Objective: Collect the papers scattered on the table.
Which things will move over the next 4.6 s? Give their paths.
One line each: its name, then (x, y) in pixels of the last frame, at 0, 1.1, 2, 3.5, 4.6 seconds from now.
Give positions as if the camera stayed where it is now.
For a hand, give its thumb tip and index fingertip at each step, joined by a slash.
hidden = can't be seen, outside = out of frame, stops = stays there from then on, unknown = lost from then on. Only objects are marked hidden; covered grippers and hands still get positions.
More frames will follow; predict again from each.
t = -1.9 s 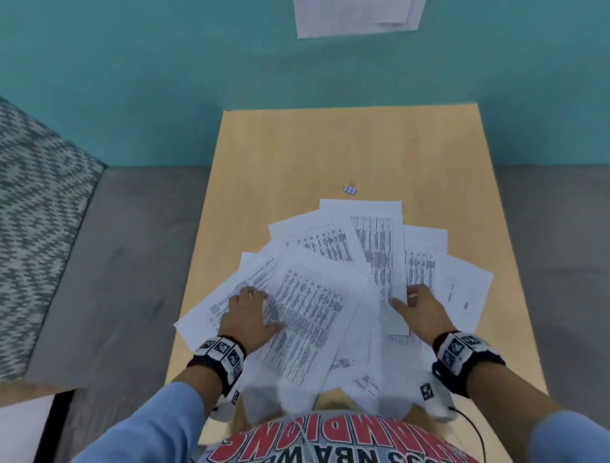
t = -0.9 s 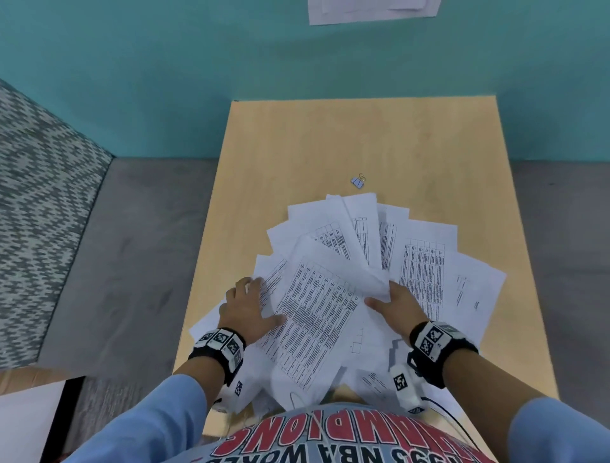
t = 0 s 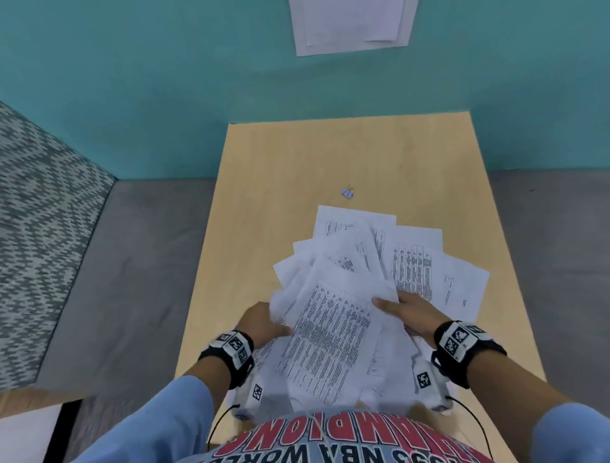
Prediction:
stack of printed white papers: (332, 325) (312, 306) (341, 279) (366, 272) (360, 268)
left hand: (296, 331)/(284, 321) (259, 306)/(254, 301) (266, 289)/(265, 269) (319, 285)/(312, 291) (325, 277)/(314, 249)
right hand: (371, 298)/(373, 297) (376, 305)/(380, 301) (419, 300)/(408, 284) (404, 282)/(413, 286) (388, 276)/(394, 266)

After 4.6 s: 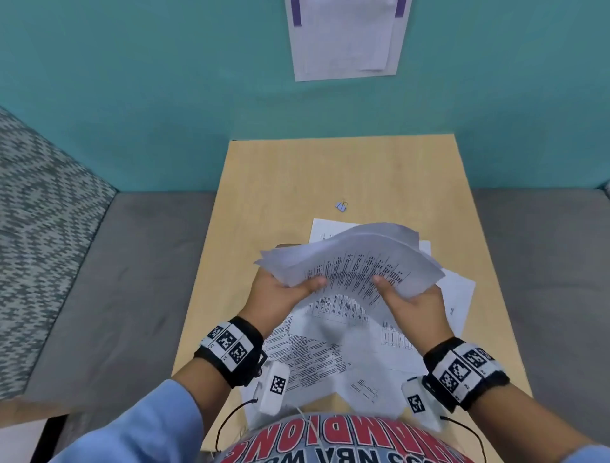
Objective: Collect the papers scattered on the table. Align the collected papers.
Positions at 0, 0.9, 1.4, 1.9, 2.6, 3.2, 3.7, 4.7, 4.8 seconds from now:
stack of printed white papers: (351, 272) (256, 269) (276, 272) (253, 276) (249, 284) (257, 280) (375, 282) (364, 282) (362, 295)
left hand: (318, 281)/(308, 255) (233, 275)/(231, 272) (256, 274)/(251, 281) (231, 282)/(226, 283) (231, 291)/(226, 291) (236, 282)/(234, 280) (308, 280)/(295, 269) (326, 296)/(322, 284) (325, 298)/(321, 283)
right hand: (377, 281)/(382, 271) (346, 299)/(375, 295) (402, 312)/(428, 302) (401, 320)/(401, 319) (426, 306)/(450, 308) (471, 291)/(480, 288) (447, 270)/(436, 251) (394, 291)/(399, 282) (387, 302)/(387, 288)

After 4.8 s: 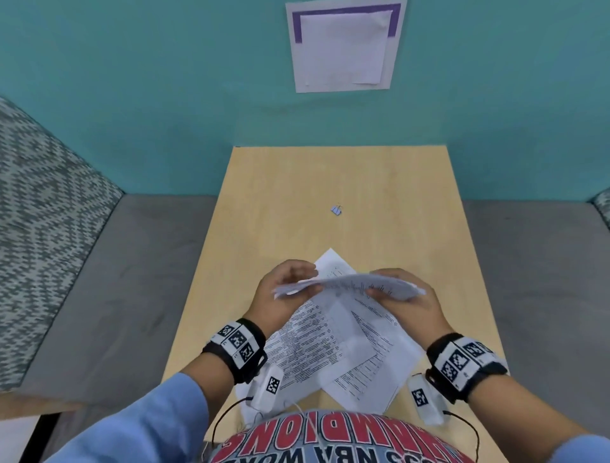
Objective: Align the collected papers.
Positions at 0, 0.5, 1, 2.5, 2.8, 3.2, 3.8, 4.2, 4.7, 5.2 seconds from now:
stack of printed white papers: (349, 286) (346, 276) (339, 282) (338, 280) (338, 281) (329, 273) (336, 281) (335, 278) (286, 266) (216, 270)
left hand: (315, 289)/(311, 275) (313, 268)/(297, 242) (315, 263)/(307, 268) (280, 278)/(280, 276) (284, 285)/(283, 286) (311, 265)/(326, 252) (314, 289)/(312, 278) (315, 289)/(311, 277) (259, 265)/(251, 278) (192, 279)/(191, 282)
right hand: (372, 293)/(372, 280) (374, 286)/(379, 287) (376, 286)/(380, 285) (398, 290)/(391, 286) (393, 294)/(395, 281) (329, 278)/(318, 249) (355, 282)/(357, 274) (355, 283)/(358, 283) (348, 296)/(356, 306) (342, 347)/(343, 346)

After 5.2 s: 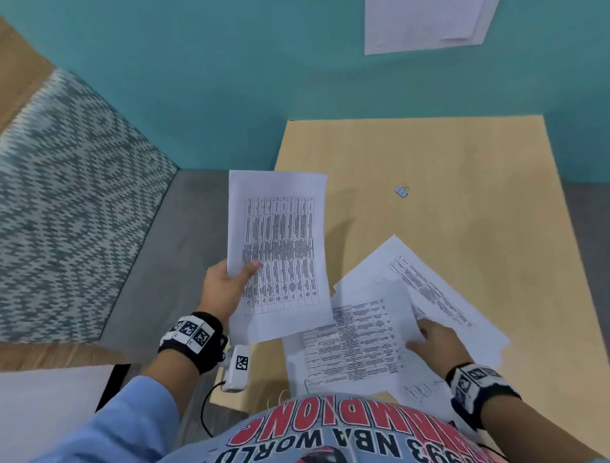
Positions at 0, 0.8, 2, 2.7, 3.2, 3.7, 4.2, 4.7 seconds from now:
stack of printed white papers: (279, 254) (285, 266) (266, 273) (277, 269) (281, 272) (289, 268) (283, 271) (281, 273)
left hand: (257, 261)/(254, 264) (264, 274)/(259, 282) (245, 280)/(240, 288) (256, 275)/(251, 282) (261, 278)/(253, 289) (270, 275)/(265, 282) (264, 277)/(252, 293) (261, 280)/(253, 294)
right hand: (408, 343)/(410, 343) (455, 268)/(449, 263) (408, 315)/(419, 301) (415, 312)/(427, 305) (423, 327)/(427, 309) (431, 327)/(442, 314) (439, 328)/(449, 326) (442, 325)/(437, 315)

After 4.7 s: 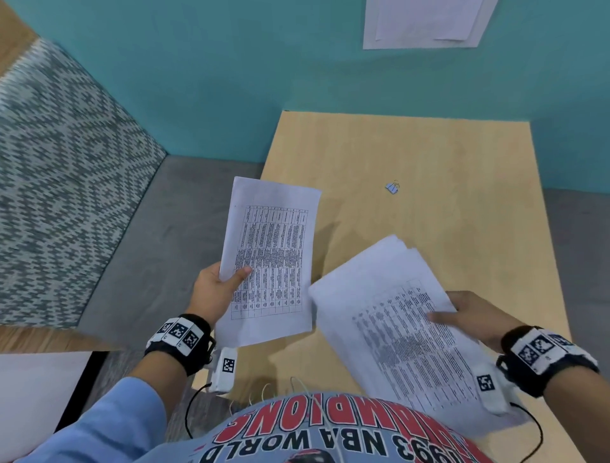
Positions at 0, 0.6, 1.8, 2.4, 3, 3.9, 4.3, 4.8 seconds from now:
stack of printed white papers: (270, 261) (265, 271) (412, 313) (418, 275) (414, 270) (436, 271) (409, 266) (411, 265)
left hand: (249, 267)/(241, 280) (244, 276)/(235, 289) (369, 293)/(367, 275) (371, 274)/(370, 262) (370, 269)/(365, 251) (360, 243)/(359, 245) (353, 278)/(349, 265) (360, 262)/(350, 249)
right hand: (424, 317)/(420, 308) (403, 337)/(407, 335) (455, 306)/(446, 287) (456, 292)/(458, 290) (449, 286)/(451, 276) (515, 277)/(499, 257) (464, 287)/(469, 290) (470, 289)/(472, 277)

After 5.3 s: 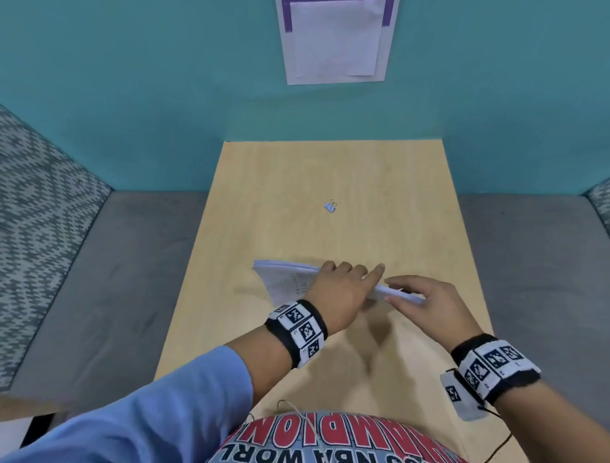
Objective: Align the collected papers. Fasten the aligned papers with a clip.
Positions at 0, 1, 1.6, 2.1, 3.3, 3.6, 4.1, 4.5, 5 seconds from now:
stack of printed white papers: (310, 278) (312, 297) (342, 265) (342, 272) (273, 294) (273, 292) (295, 287) (317, 288) (331, 299)
small light blue binder clip: (330, 207) (330, 207) (330, 207) (330, 207) (330, 207) (331, 213) (364, 239) (403, 237) (410, 255)
left hand: (353, 298)/(376, 266) (292, 270)/(294, 283) (300, 244)/(298, 237) (324, 251)/(321, 249) (252, 289)/(239, 312) (253, 293)/(226, 298) (274, 286)/(248, 294) (291, 285)/(277, 301) (297, 295)/(267, 308)
right hand: (389, 296)/(388, 283) (329, 288)/(324, 285) (379, 250)/(368, 248) (367, 253)/(363, 251) (335, 199)/(337, 194) (335, 210)/(332, 210) (369, 239)/(370, 242) (405, 255)/(413, 234) (414, 276)/(423, 244)

